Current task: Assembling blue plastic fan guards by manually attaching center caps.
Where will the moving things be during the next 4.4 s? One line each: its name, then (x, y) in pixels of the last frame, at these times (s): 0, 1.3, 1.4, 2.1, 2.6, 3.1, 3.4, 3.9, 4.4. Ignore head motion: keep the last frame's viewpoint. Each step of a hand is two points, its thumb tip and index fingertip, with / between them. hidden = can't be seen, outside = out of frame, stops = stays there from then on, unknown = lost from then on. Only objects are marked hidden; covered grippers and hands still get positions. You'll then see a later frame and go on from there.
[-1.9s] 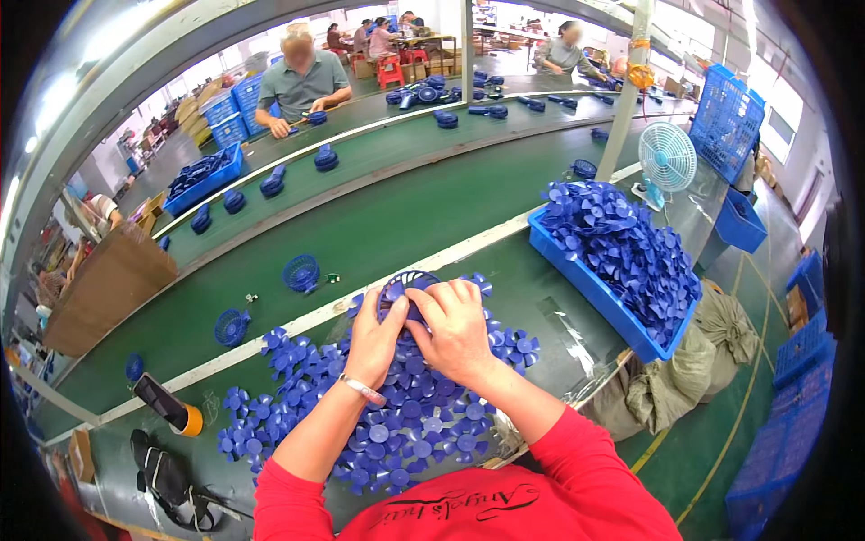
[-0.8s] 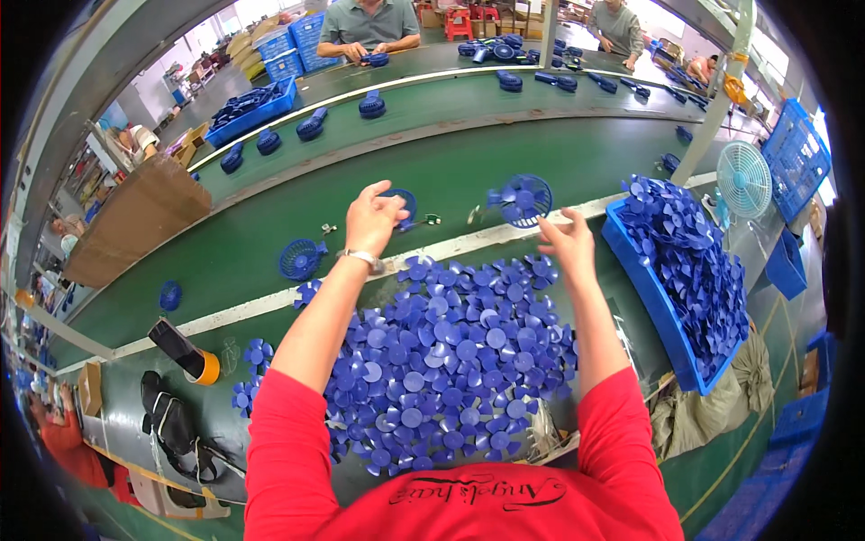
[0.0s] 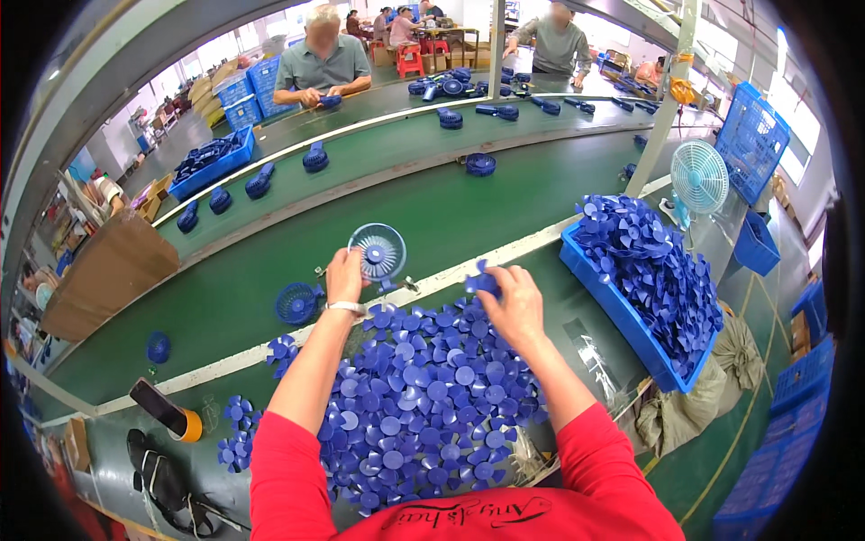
blue round fan guard: (377, 252) (451, 276) (542, 154) stops
blue round fan guard: (297, 303) (297, 303) (297, 303) (342, 284) (396, 517) outside outside (460, 275) (553, 213)
blue round fan guard: (158, 348) (158, 348) (158, 348) (158, 348) (158, 348) (158, 348) (158, 348) (158, 348) (261, 301)
blue plastic fan blade: (482, 281) (453, 270) (468, 239) hidden hidden hidden hidden hidden hidden
blue plastic fan blade: hidden hidden hidden (473, 310) (395, 356) (420, 407) (421, 422) (453, 253) (487, 221)
left hand: (357, 247)/(362, 254) (409, 281)/(396, 272) (364, 268)/(347, 261) (325, 258)/(328, 259) (343, 335)/(362, 327) (423, 427)/(415, 403) (430, 435)/(418, 418) (326, 419)/(304, 391) (250, 312)/(252, 321)
right hand: (484, 294)/(491, 271) (455, 287)/(467, 277) (485, 256)/(500, 247) (478, 330)/(479, 313) (417, 375)/(422, 349) (423, 440)/(451, 397) (428, 440)/(455, 416) (454, 272)/(458, 267) (472, 319)/(466, 301)

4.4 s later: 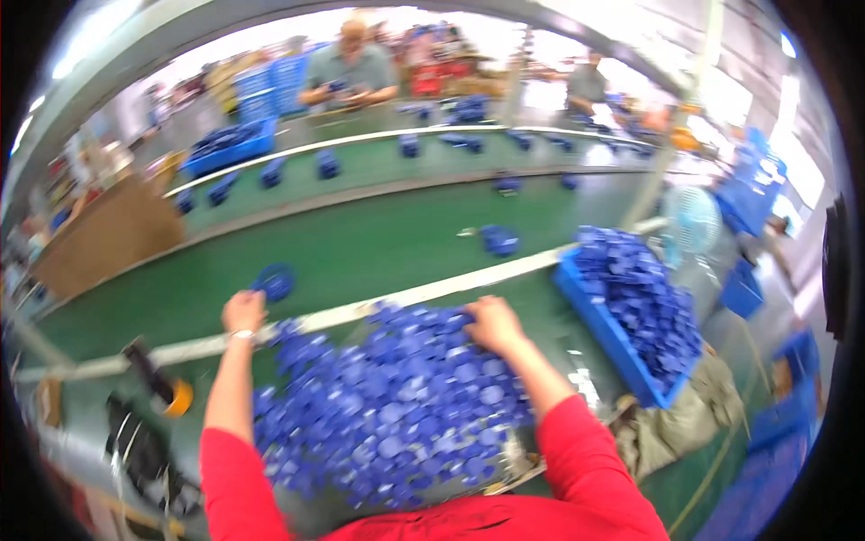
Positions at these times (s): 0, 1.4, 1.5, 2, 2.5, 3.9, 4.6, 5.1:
blue round fan guard: (274, 283) (388, 338) (402, 347) (401, 376) (413, 380) (468, 267) stops
blue plastic fan blade: (464, 319) (408, 327) (406, 336) (396, 362) (406, 373) (453, 256) hidden hidden
left hand: (261, 292)/(260, 302) (362, 312)/(371, 310) (369, 330)/(375, 321) (394, 368)/(387, 358) (401, 383)/(388, 364) (354, 391)/(352, 378) (461, 342)/(440, 323) (313, 336)/(302, 326)
right hand: (473, 328)/(470, 311) (419, 348)/(429, 321) (409, 357)/(418, 329) (397, 387)/(399, 360) (395, 396)/(414, 351) (457, 425)/(468, 391) (496, 392)/(509, 357) (462, 471)/(458, 435)

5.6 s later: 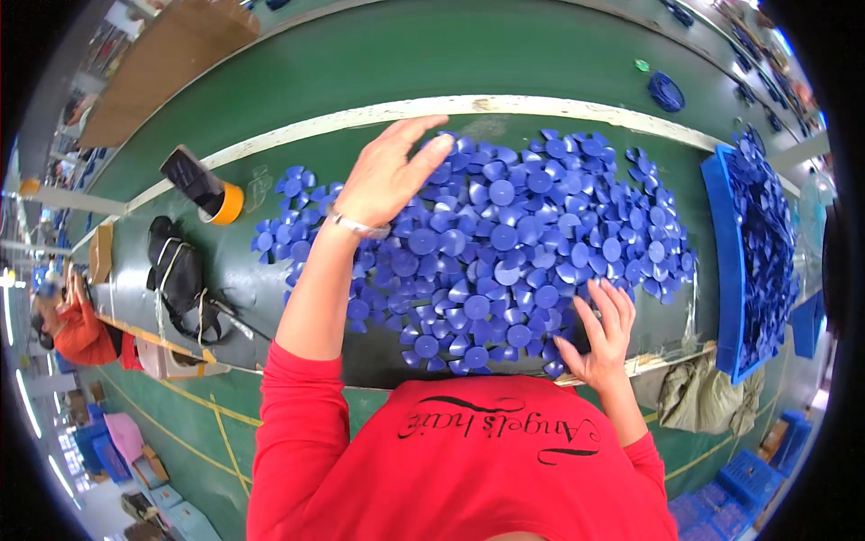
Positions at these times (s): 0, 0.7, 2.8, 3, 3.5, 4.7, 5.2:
pile of blue fan blades: (487, 246) (491, 231) (512, 221) (502, 225) stops
left hand: (445, 145)/(439, 120) (384, 269)/(374, 241) (405, 320)/(398, 321) (448, 372)/(436, 379) (468, 352)/(468, 350) (473, 344)/(472, 339) (465, 340)/(464, 333)
right hand: (558, 336)/(577, 299) (478, 352)/(463, 323) (571, 351)/(591, 325) (552, 366)/(567, 327) (650, 309)/(657, 296) (503, 367)/(490, 357) (494, 331)/(481, 319)

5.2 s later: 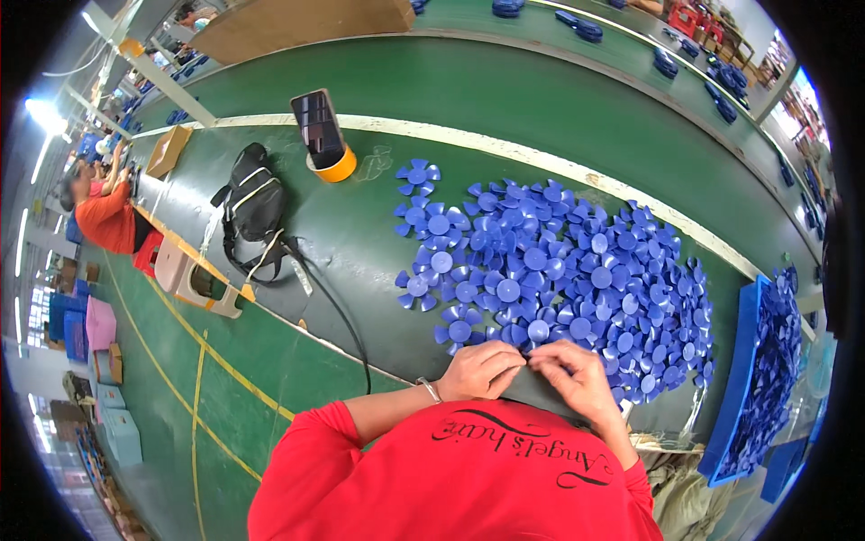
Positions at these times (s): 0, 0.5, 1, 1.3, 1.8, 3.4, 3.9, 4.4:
left hand: (514, 368)/(517, 361) (475, 340)/(474, 334) (715, 511)/(673, 531) unknown
right hand: (543, 367)/(536, 354) (484, 362)/(477, 330) (475, 362)/(471, 354) (474, 364)/(470, 356) (472, 362)/(467, 355) (467, 368)/(465, 361) stops

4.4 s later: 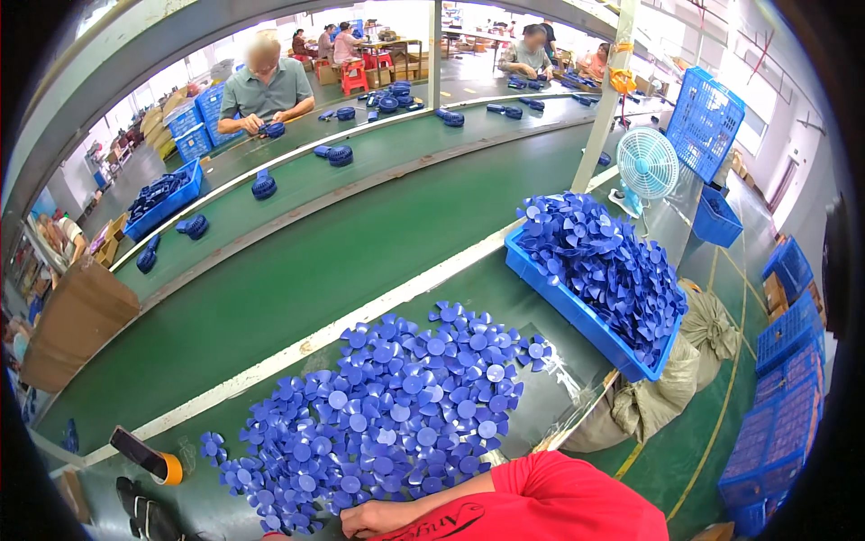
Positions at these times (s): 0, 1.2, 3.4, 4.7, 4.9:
right hand: (357, 538)/(355, 536) (373, 528)/(362, 527) outside (454, 346)/(451, 336) (445, 338)/(440, 329)

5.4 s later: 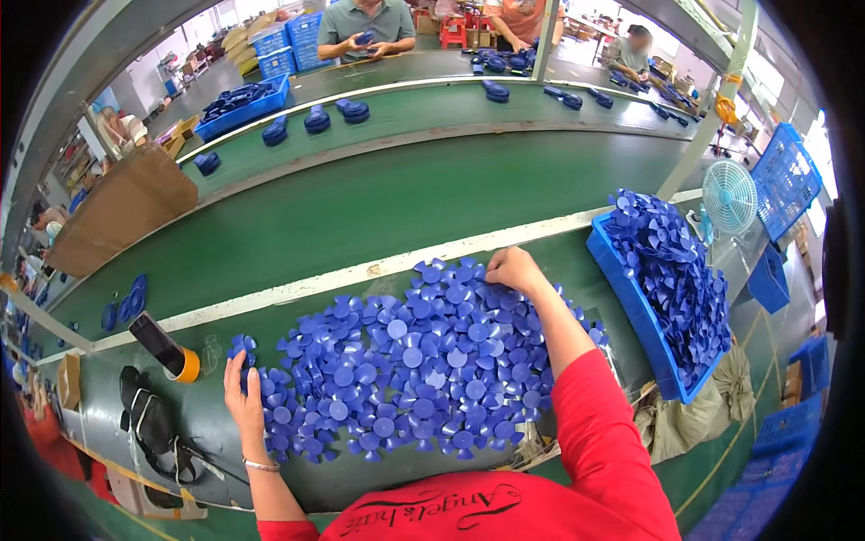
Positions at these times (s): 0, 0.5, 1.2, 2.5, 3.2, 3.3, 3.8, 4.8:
left hand: (252, 372)/(244, 356) (294, 364)/(288, 348) (246, 361)/(246, 352) (251, 367)/(251, 361) (287, 333)/(285, 321) (296, 329)/(296, 317) (334, 444)/(302, 409) (246, 365)/(248, 355)
right hand: (491, 278)/(492, 268) (529, 256)/(538, 257) (491, 294)/(495, 277) (530, 303)/(533, 279) (529, 313)/(533, 293) (529, 314)/(532, 294) (473, 351)/(487, 312) (534, 279)/(529, 278)

